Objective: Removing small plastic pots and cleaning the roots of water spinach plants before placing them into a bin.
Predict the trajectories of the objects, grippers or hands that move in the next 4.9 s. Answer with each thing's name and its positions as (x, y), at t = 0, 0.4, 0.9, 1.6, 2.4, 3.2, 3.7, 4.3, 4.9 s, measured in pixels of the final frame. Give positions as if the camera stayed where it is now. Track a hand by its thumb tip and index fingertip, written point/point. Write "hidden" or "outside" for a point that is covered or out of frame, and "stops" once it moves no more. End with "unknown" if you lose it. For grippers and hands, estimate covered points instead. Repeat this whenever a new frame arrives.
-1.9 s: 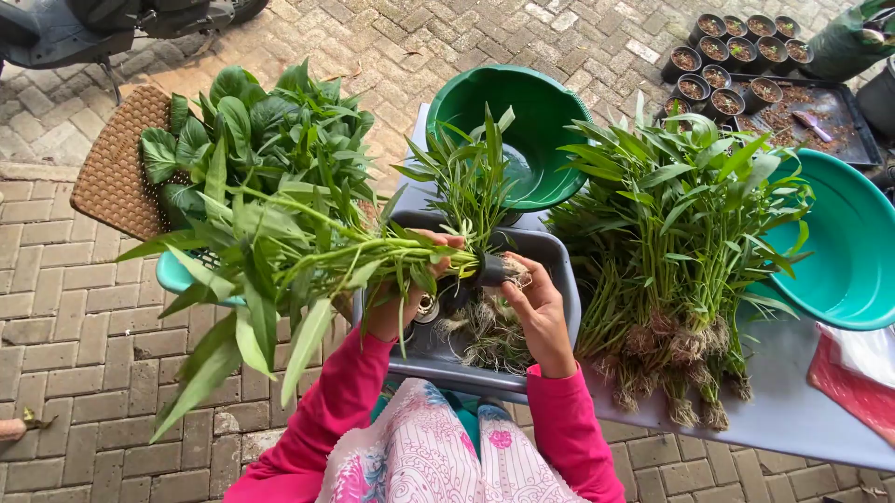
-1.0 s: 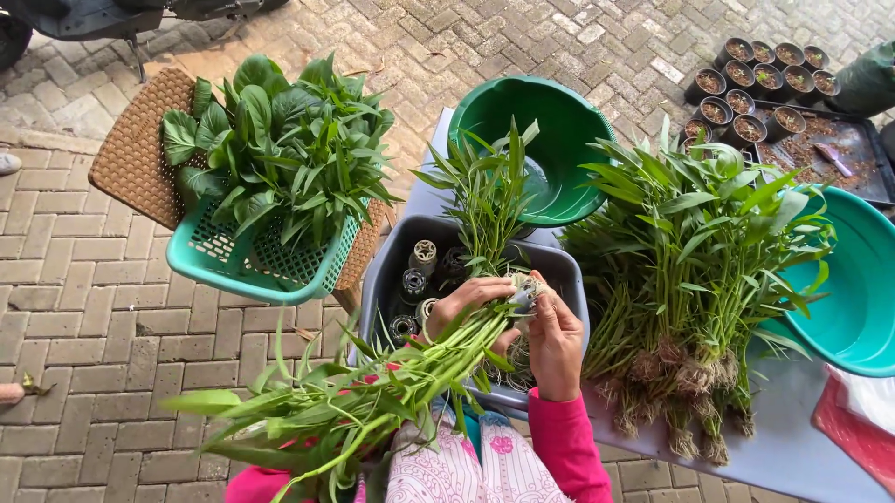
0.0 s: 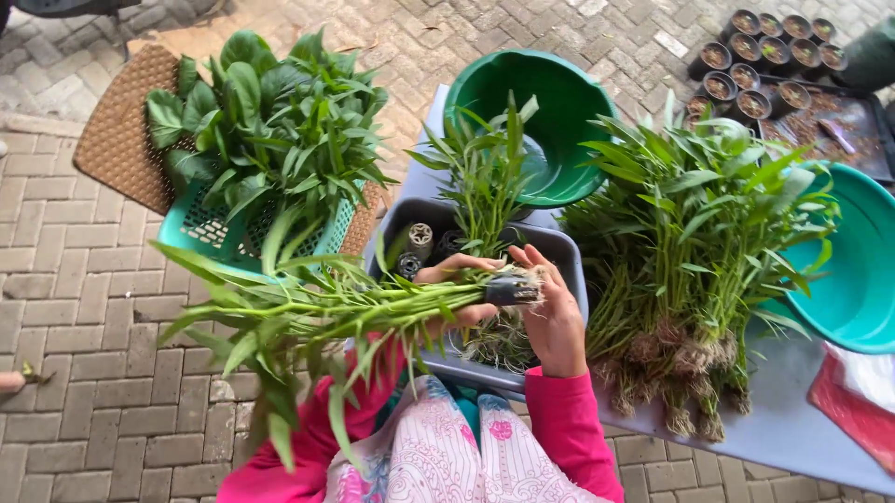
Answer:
large water spinach bunch: (350, 307) (355, 279) (346, 290) (351, 279) (356, 300) (353, 336) (341, 332) (316, 316) (301, 315)
small black plastic net pot: (509, 289) (496, 292) (499, 301) (495, 291) (501, 286) (506, 279) (501, 288) (491, 287) (476, 289)
left hand: (491, 310)/(493, 271) (466, 305)/(481, 254) (470, 319)/(482, 275) (467, 300)/(474, 260) (482, 307)/(484, 265) (489, 304)/(490, 270) (478, 312)/(488, 284) (467, 310)/(474, 280) (453, 310)/(458, 280)
right hand: (547, 277)/(530, 251) (532, 292)/(505, 280) (531, 290)/(513, 292) (514, 308)/(515, 294) (529, 297)/(518, 272) (527, 288)/(513, 301) (532, 290)/(520, 287) (526, 280)/(518, 283) (503, 283)/(516, 303)

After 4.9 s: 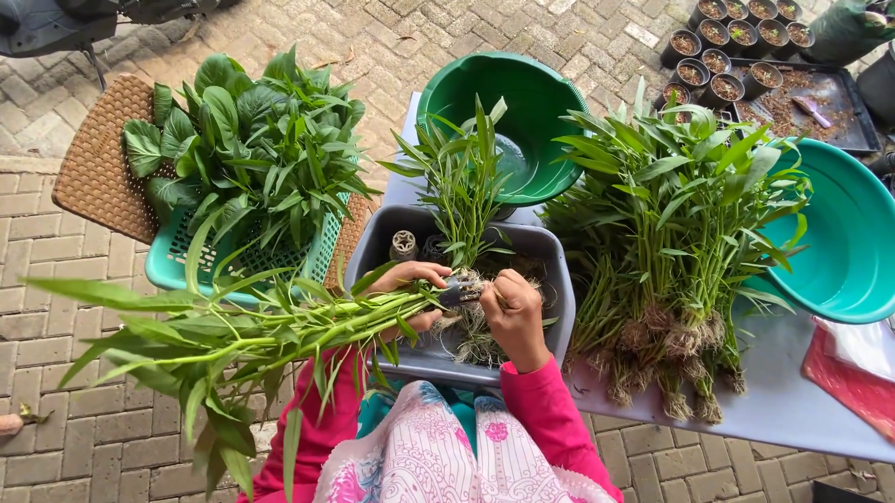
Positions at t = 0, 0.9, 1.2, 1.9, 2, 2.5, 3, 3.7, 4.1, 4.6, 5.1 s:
large water spinach bunch: (287, 333) (265, 327) (299, 317) (281, 295) (280, 288) (241, 307) (245, 305) (316, 254) (322, 251) stops
small black plastic net pot: (457, 291) (412, 261) (439, 270) (434, 280) (441, 275) (415, 335) (402, 330) stops
left hand: (439, 314)/(441, 283) (411, 286)/(401, 248) (432, 288)/(430, 255) (427, 280)/(433, 248) (404, 269)/(415, 245) (376, 270)/(378, 236) (394, 287)/(387, 223) (419, 279)/(424, 256) (427, 272)/(427, 256) (425, 270)/(436, 257) (426, 282)/(434, 257)
right hand: (487, 282)/(502, 301) (520, 276)/(518, 260) (483, 280)/(486, 276) (465, 296)/(462, 265) (471, 290)/(468, 263) (419, 350)/(430, 316) (454, 306)/(457, 295) (463, 290)/(458, 274) (476, 284)/(472, 264) (470, 275)/(474, 273) (518, 276)/(522, 276)

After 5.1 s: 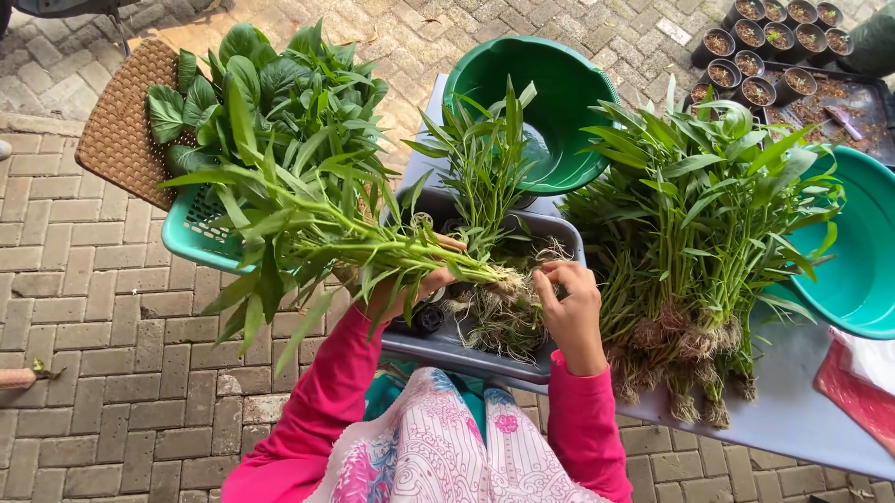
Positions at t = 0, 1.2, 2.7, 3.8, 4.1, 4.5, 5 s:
large water spinach bunch: (350, 240) (345, 287) (340, 267) (346, 254) (348, 249) (342, 251) (338, 264)
left hand: (446, 275)/(455, 250) (448, 324)/(470, 271) (448, 332)/(474, 283) (440, 279)/(470, 273) (441, 323)/(465, 265) (440, 317)/(464, 260) (453, 319)/(472, 270)
right hand: (538, 275)/(541, 276) (533, 273)/(536, 270) (530, 276)/(527, 289) (505, 310)/(500, 296) (504, 310)/(503, 304) (496, 307)/(488, 286) (491, 297)/(495, 292)

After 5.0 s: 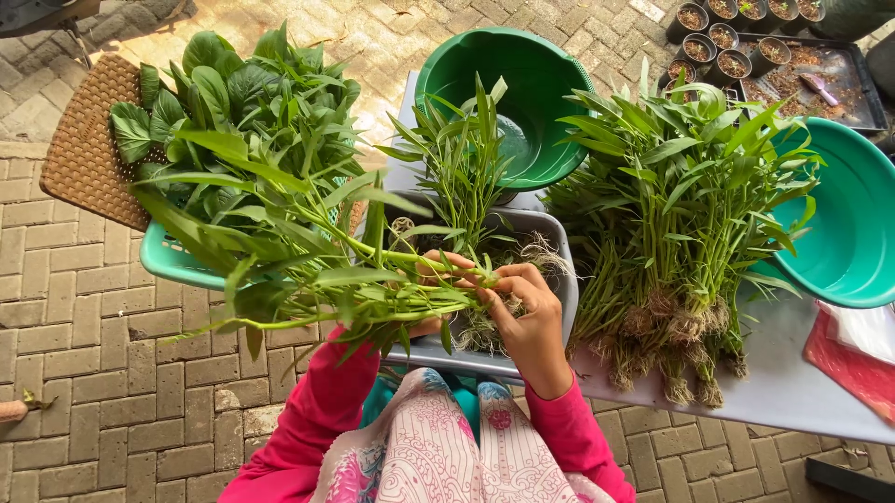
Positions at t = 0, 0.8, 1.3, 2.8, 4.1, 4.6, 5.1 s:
large water spinach bunch: (329, 265) (316, 257) (356, 253) (487, 159) (491, 138) (486, 151) (445, 137)
left hand: (448, 315)/(465, 264) (397, 265)/(451, 259) (453, 309)/(455, 240) (469, 255)/(472, 208) (498, 260)/(497, 232) (490, 269)/(486, 232) (461, 244)/(448, 214)
right hand: (486, 291)/(490, 286) (540, 278)/(548, 283) (492, 277)/(489, 275) (527, 284)/(512, 275) (506, 250)/(515, 240) (509, 243)/(511, 247) (521, 282)/(526, 286)

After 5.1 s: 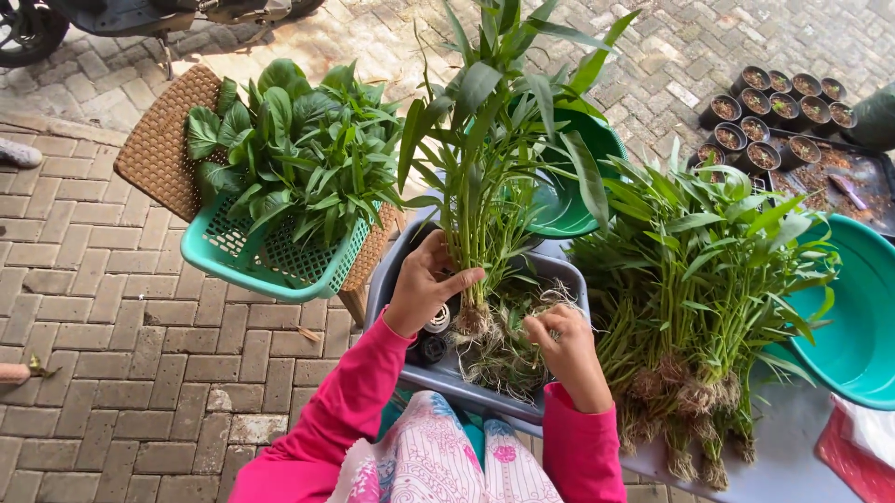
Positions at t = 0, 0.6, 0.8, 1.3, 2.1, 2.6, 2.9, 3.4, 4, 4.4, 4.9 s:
large water spinach bunch: (478, 175) (500, 176) (520, 176) (540, 194) (805, 211) (734, 257) (726, 254) (711, 269) stops
left hand: (479, 273)/(471, 244) (515, 281)/(502, 244) (527, 286)/(517, 243) (527, 296)/(524, 259) (508, 314)/(511, 303) (541, 343)/(543, 330) (542, 356)/(543, 343) (522, 355)/(526, 343) (388, 282)/(401, 294) (400, 259)/(399, 258) (436, 272)/(450, 250)
right hand: (529, 320)/(534, 326) (497, 317)/(507, 291) (523, 319)/(531, 292) (566, 330)/(553, 309) (728, 348)/(746, 329) (708, 348)/(739, 343) (699, 343)/(739, 346) (754, 357)/(770, 348) (461, 310)/(487, 290) (462, 296)/(489, 290) (460, 296)/(481, 286)

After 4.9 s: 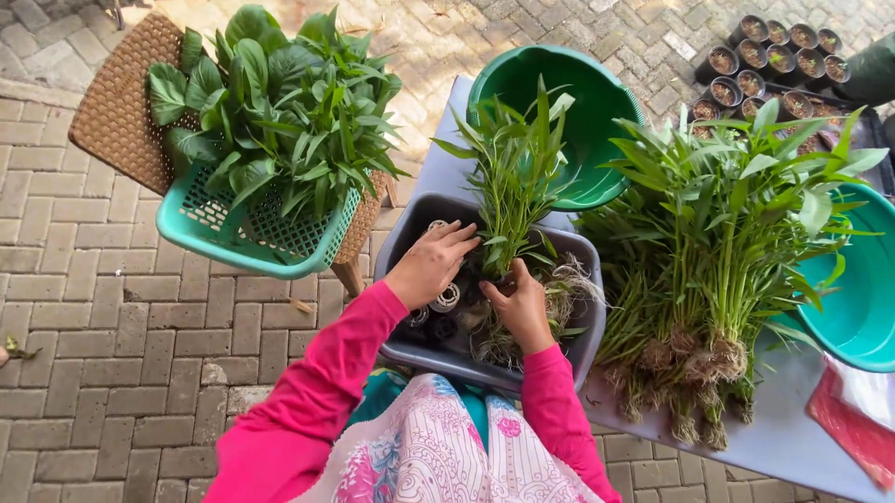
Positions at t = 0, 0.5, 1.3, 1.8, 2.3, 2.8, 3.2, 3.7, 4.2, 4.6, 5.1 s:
smaller water spinach bunch: (513, 182) (626, 177) (676, 191) (675, 194) (677, 202) (580, 174) (468, 167) (445, 168) (448, 172) (443, 183) (441, 200)
small black plastic net pot: (499, 284) (536, 272) (559, 276) (561, 278) (563, 281) (556, 273) (550, 266) (541, 260) (541, 258) (539, 268) (550, 291)
left hand: (461, 261)/(475, 238) (463, 261)/(475, 243) (453, 240)/(457, 217) (454, 235)/(458, 216) (476, 251)/(478, 230) (568, 310)/(569, 258) (567, 271)/(555, 248) (546, 249)/(534, 232) (544, 258)/(550, 246) (546, 258)/(537, 239) (559, 279)/(548, 258)
right hand: (483, 284)/(505, 273) (543, 273)/(564, 260) (571, 279)/(595, 264) (571, 280)/(593, 267) (572, 283)/(596, 269) (545, 290)/(570, 264) (533, 282)/(552, 256) (541, 281)/(551, 250) (547, 281)/(549, 248) (558, 282)/(548, 256) (579, 285)/(558, 280)

